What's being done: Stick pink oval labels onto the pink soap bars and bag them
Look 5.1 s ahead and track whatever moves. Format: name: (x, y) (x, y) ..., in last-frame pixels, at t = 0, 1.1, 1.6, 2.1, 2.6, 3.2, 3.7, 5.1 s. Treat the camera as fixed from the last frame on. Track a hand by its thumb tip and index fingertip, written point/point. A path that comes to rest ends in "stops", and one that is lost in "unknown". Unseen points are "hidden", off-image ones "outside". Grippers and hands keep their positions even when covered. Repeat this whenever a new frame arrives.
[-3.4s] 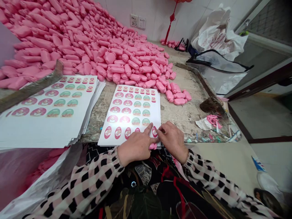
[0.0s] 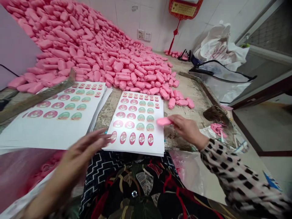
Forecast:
pink soap bar: (164, 122) (147, 158) (148, 157) (147, 158) (147, 157) (147, 157) (138, 152) (132, 144)
pink oval label: (151, 139) (151, 139) (151, 139) (151, 139) (151, 139) (150, 140) (155, 130) (132, 144)
right hand: (175, 125)/(168, 119) (157, 138)/(157, 139) (158, 138)/(157, 139) (157, 140)/(157, 141) (156, 139)/(156, 141) (153, 138)/(156, 142) (158, 130)/(160, 132) (137, 143)/(139, 143)

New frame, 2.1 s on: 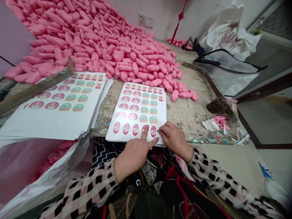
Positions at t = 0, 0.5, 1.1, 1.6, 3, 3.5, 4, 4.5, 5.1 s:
pink soap bar: (150, 148) (150, 148) (150, 147) (142, 143) (135, 135) (141, 136) hidden hidden hidden
pink soap bar: (175, 96) (175, 96) (175, 96) (175, 96) (175, 96) (175, 96) (175, 93) (170, 98) (139, 165)
pink oval label: (153, 132) (153, 132) (153, 131) (158, 121) (136, 135) (142, 136) hidden hidden hidden
left hand: (148, 149)/(158, 138) (148, 148)/(158, 137) (146, 148)/(160, 135) (148, 144)/(151, 128) (131, 120)/(140, 120) (136, 117)/(146, 120) unknown
right hand: (160, 131)/(160, 133) (159, 130)/(159, 132) (156, 130)/(159, 133) (161, 121)/(164, 123) (140, 134)/(142, 134) (141, 127)/(146, 128) (171, 99)/(173, 100) (169, 101)/(173, 99) (143, 149)/(136, 141)

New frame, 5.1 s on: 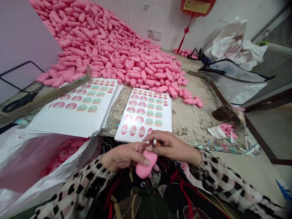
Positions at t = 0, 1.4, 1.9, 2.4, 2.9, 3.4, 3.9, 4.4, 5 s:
pink soap bar: (146, 164) (146, 150) (147, 151) (147, 150) (147, 150) (136, 135) (147, 129) stops
pink oval label: (150, 131) (150, 131) (150, 131) (149, 133) (150, 129) (154, 125) (148, 130) stops
left hand: (149, 165)/(158, 158) (143, 154)/(154, 141) (145, 154)/(156, 140) (146, 152)/(156, 136) (144, 154)/(154, 139) (135, 122)/(142, 123) (144, 115)/(152, 116) stops
right hand: (151, 148)/(144, 141) (157, 132)/(157, 134) (155, 132)/(155, 135) (152, 130)/(155, 133) (154, 127)/(155, 128) (157, 124)/(159, 127) (154, 127)/(155, 129) stops

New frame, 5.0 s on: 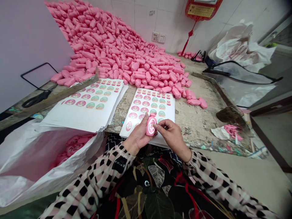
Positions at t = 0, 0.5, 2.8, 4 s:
pink soap bar: (151, 125) (155, 130) hidden hidden
pink soap bar: hidden hidden (183, 107) (143, 146)
left hand: (148, 113)/(155, 114) (152, 115)/(160, 121) (129, 126)/(127, 119) (143, 148)/(149, 136)
right hand: (155, 125)/(157, 127) (159, 121)/(159, 126) (182, 103)/(182, 100) (151, 127)/(152, 129)

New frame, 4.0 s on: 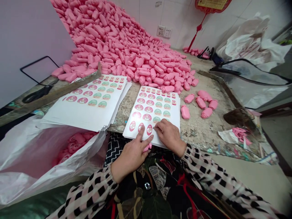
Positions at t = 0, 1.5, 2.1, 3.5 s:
pink soap bar: (147, 147) (134, 144) (146, 131) (150, 136)
pink oval label: (149, 130) (152, 121) (147, 132) (151, 137)
left hand: (147, 150)/(153, 137) (142, 144)/(144, 132) (144, 118)/(154, 121) (144, 118)/(157, 128)
right hand: (156, 128)/(157, 129) (156, 119)/(159, 122) (152, 130)/(156, 131) (153, 126)/(156, 132)

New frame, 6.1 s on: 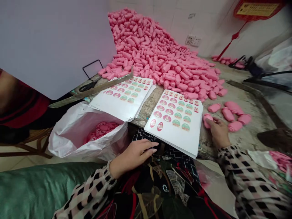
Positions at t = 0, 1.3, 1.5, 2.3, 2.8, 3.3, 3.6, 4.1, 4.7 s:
pink soap bar: (209, 121) (156, 140) (156, 141) (157, 141) (157, 141) (157, 142) (149, 129) (156, 128) (156, 128)
pink oval label: (160, 127) (160, 127) (160, 127) (160, 127) (161, 126) (164, 120) (163, 121) (157, 128) (157, 129)
left hand: (154, 152)/(161, 145) (155, 143)/(163, 133) (155, 143)/(163, 134) (156, 142)/(165, 132) (156, 142)/(165, 132) (157, 144)/(165, 134) (148, 117)/(157, 120) (156, 115)/(165, 118) (156, 115)/(165, 119)
right hand: (207, 118)/(210, 116) (167, 125)/(167, 126) (167, 125)/(167, 127) (166, 127)/(165, 129) (163, 124)/(166, 127) (166, 120)/(168, 123) (167, 120)/(169, 123) (162, 126)/(165, 129) (161, 127)/(164, 130)

